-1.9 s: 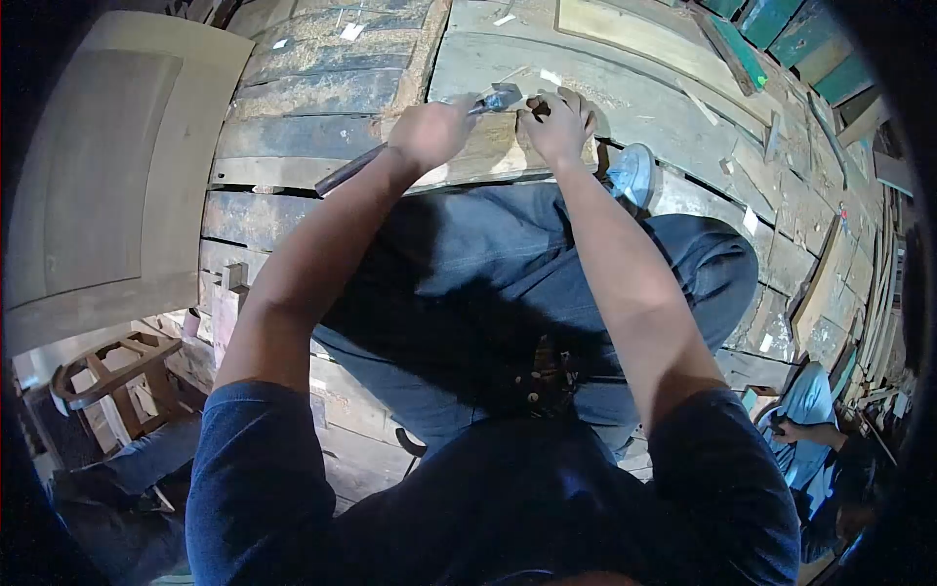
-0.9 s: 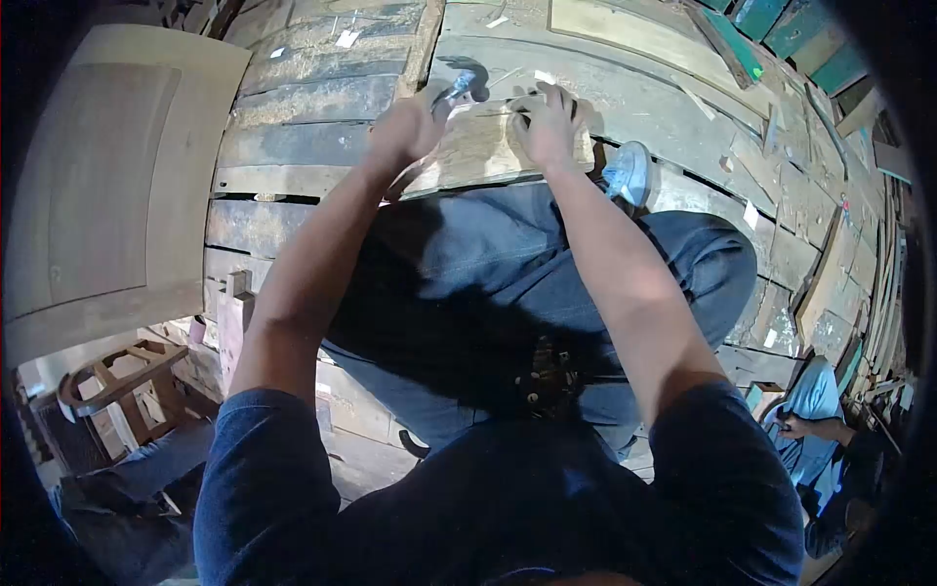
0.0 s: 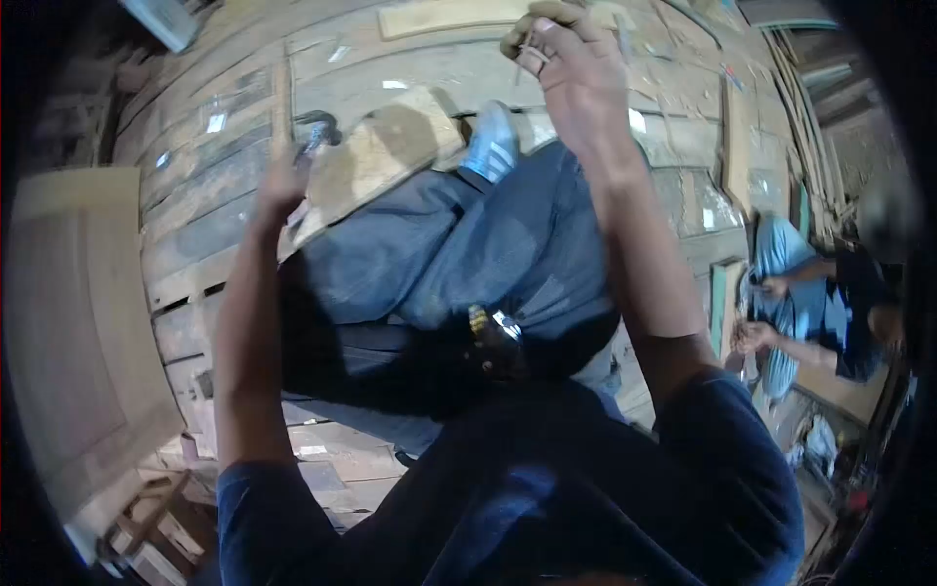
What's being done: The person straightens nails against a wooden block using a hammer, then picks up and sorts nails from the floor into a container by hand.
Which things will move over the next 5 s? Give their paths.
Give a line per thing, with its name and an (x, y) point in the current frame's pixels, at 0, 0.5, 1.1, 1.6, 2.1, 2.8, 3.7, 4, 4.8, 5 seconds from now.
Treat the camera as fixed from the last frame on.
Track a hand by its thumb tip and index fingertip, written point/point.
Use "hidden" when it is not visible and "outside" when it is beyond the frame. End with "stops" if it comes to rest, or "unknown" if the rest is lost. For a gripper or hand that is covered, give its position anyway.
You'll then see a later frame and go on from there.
claw hammer: (305, 154) (303, 149) (306, 151) (308, 150) (310, 152) (307, 150) (302, 152) (307, 154) (309, 142) (324, 145)
rusty nail: hidden hidden hidden hidden hidden (646, 313) (666, 281) (581, 59) (394, 133) (397, 135)
left hand: (308, 156)/(303, 143) (307, 156)/(300, 149) (311, 158)/(304, 158) (310, 155)/(303, 160) (314, 157)/(307, 161) (311, 159)/(305, 164) (305, 163)/(300, 155) (305, 160)/(302, 151) (311, 144)/(306, 146) (330, 147)/(325, 144)
right hand: (547, 23)/(536, 9) (689, 272)/(688, 257) (675, 304)/(677, 296) (687, 350)/(694, 348) (635, 320)/(644, 322) (648, 319)/(651, 313) (670, 284)/(674, 279) (591, 69)/(591, 59) (395, 134)/(395, 128) (397, 135)/(399, 131)

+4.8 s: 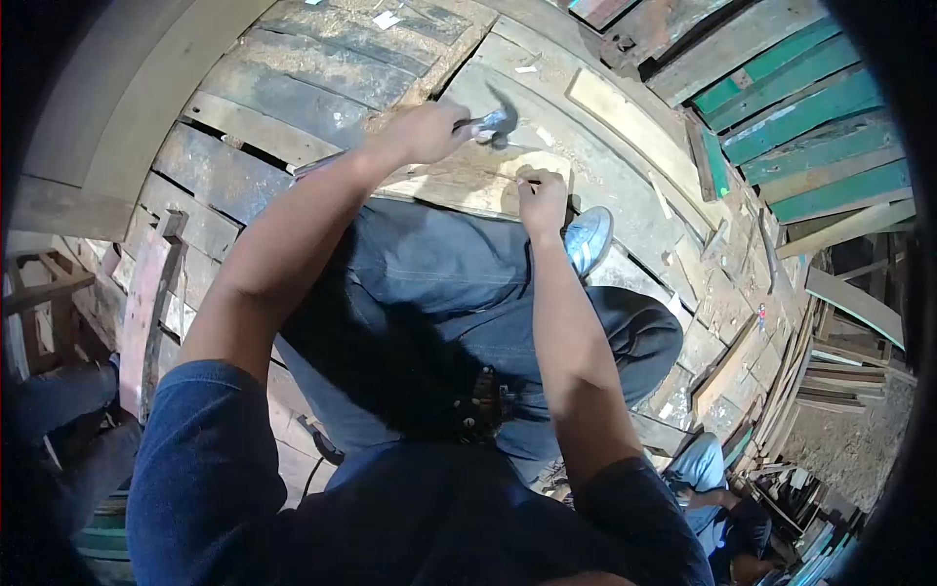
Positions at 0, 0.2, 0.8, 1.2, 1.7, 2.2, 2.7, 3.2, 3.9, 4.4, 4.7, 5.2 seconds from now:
claw hammer: (470, 126) (480, 141) (480, 147) (485, 146) (475, 160) (462, 137) (468, 138) (449, 123) (461, 135) (435, 117) (437, 118) (445, 125)
small bunch of rusty nails: hidden hidden hidden hidden hidden hidden hidden (596, 416) (608, 451) (588, 499) hidden hidden
left hand: (473, 131)/(462, 125) (486, 149)/(479, 140) (485, 153)/(482, 142) (487, 158)/(486, 146) (486, 159)/(487, 144) (460, 147)/(460, 133) (466, 147)/(457, 135) (451, 138)/(441, 121) (463, 148)/(449, 132) (435, 129)/(424, 114) (439, 130)/(425, 116) (445, 128)/(432, 119)
right hand: (523, 181)/(527, 176) (523, 182)/(526, 179) (522, 181)/(525, 179) (519, 181)/(526, 177) (522, 182)/(526, 180) (523, 183)/(530, 180) (720, 390)/(719, 374) (595, 422)/(591, 426) (620, 455)/(618, 448) (584, 502)/(587, 502) (589, 501)/(594, 500) (551, 473)/(574, 474)

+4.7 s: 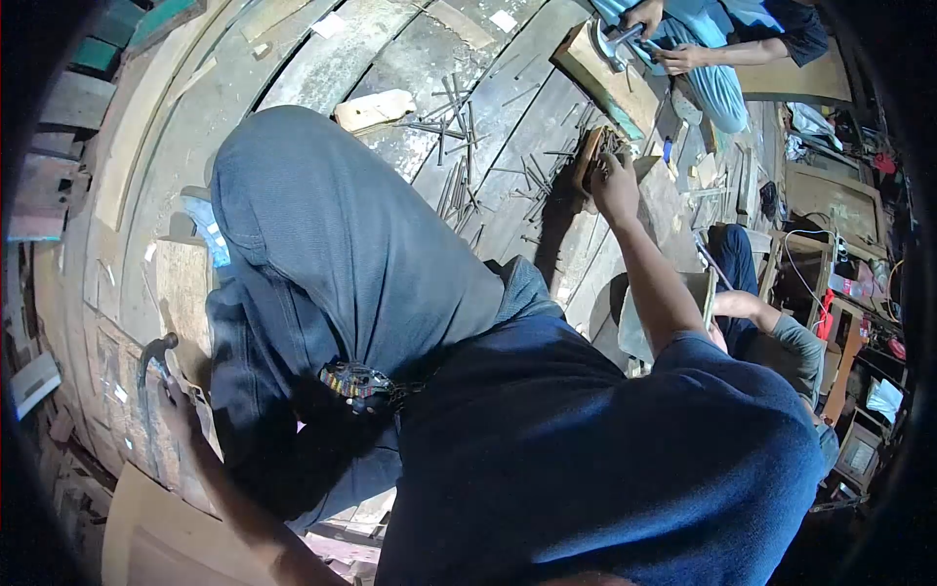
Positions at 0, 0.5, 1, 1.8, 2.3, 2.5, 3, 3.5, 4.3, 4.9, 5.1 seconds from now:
right hand: (601, 172)/(604, 161) (545, 208)/(555, 176) (534, 192)/(545, 185) (619, 180)/(621, 172) (550, 226)/(560, 215) (544, 235)/(557, 221) (547, 237)/(548, 227) (552, 211)/(544, 210) (495, 243)/(475, 225) (487, 191)/(486, 195) (489, 182)/(483, 187)

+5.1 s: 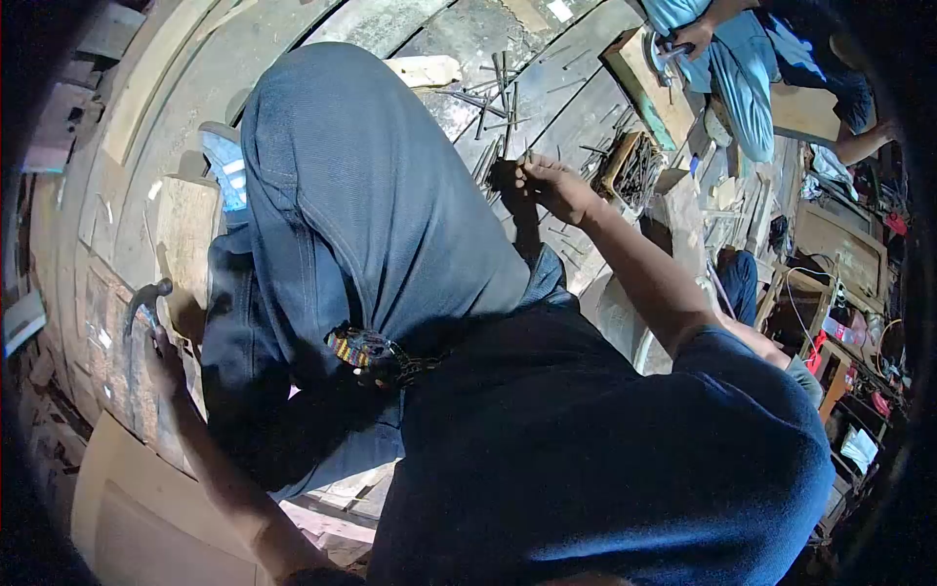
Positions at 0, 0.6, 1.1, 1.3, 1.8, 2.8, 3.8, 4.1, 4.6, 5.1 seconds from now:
handful of rusty nails: (486, 168) (486, 168) hidden hidden hidden (538, 144) (550, 70) (485, 33) (408, 69) (425, 108)
right hand: (528, 165)/(522, 169) (552, 168)/(558, 153) (503, 193)/(474, 164) (507, 193)/(481, 171) (514, 193)/(500, 183) (537, 122)/(531, 124) (591, 36)/(547, 40) outside/(460, 31) (333, 98)/(346, 84) (328, 138)/(376, 137)

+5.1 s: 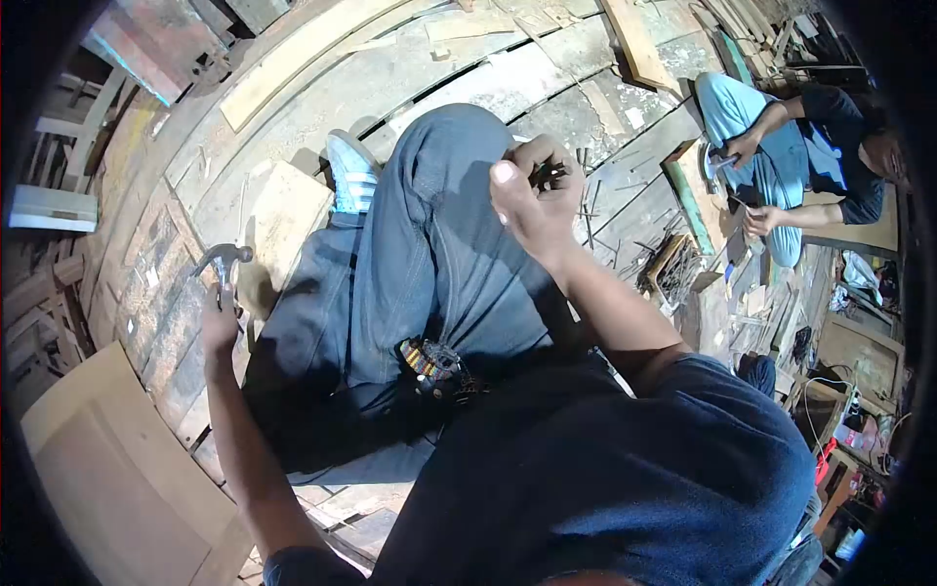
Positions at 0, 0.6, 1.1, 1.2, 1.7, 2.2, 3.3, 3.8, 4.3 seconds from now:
handful of rusty nails: (548, 176) (634, 201) (684, 274) (684, 274) hidden hidden hidden hidden hidden
long rusty nails: hidden (585, 198) (585, 198) (585, 198) (585, 198) (585, 198) (562, 192) (581, 202) (571, 210)
right hand: (493, 173)/(519, 184) (640, 159)/(640, 175) (686, 280)/(690, 276) (682, 279)/(686, 275) (673, 258)/(701, 261) (573, 202)/(611, 181) (564, 197)/(570, 194) (581, 208)/(578, 196) (566, 216)/(584, 213)

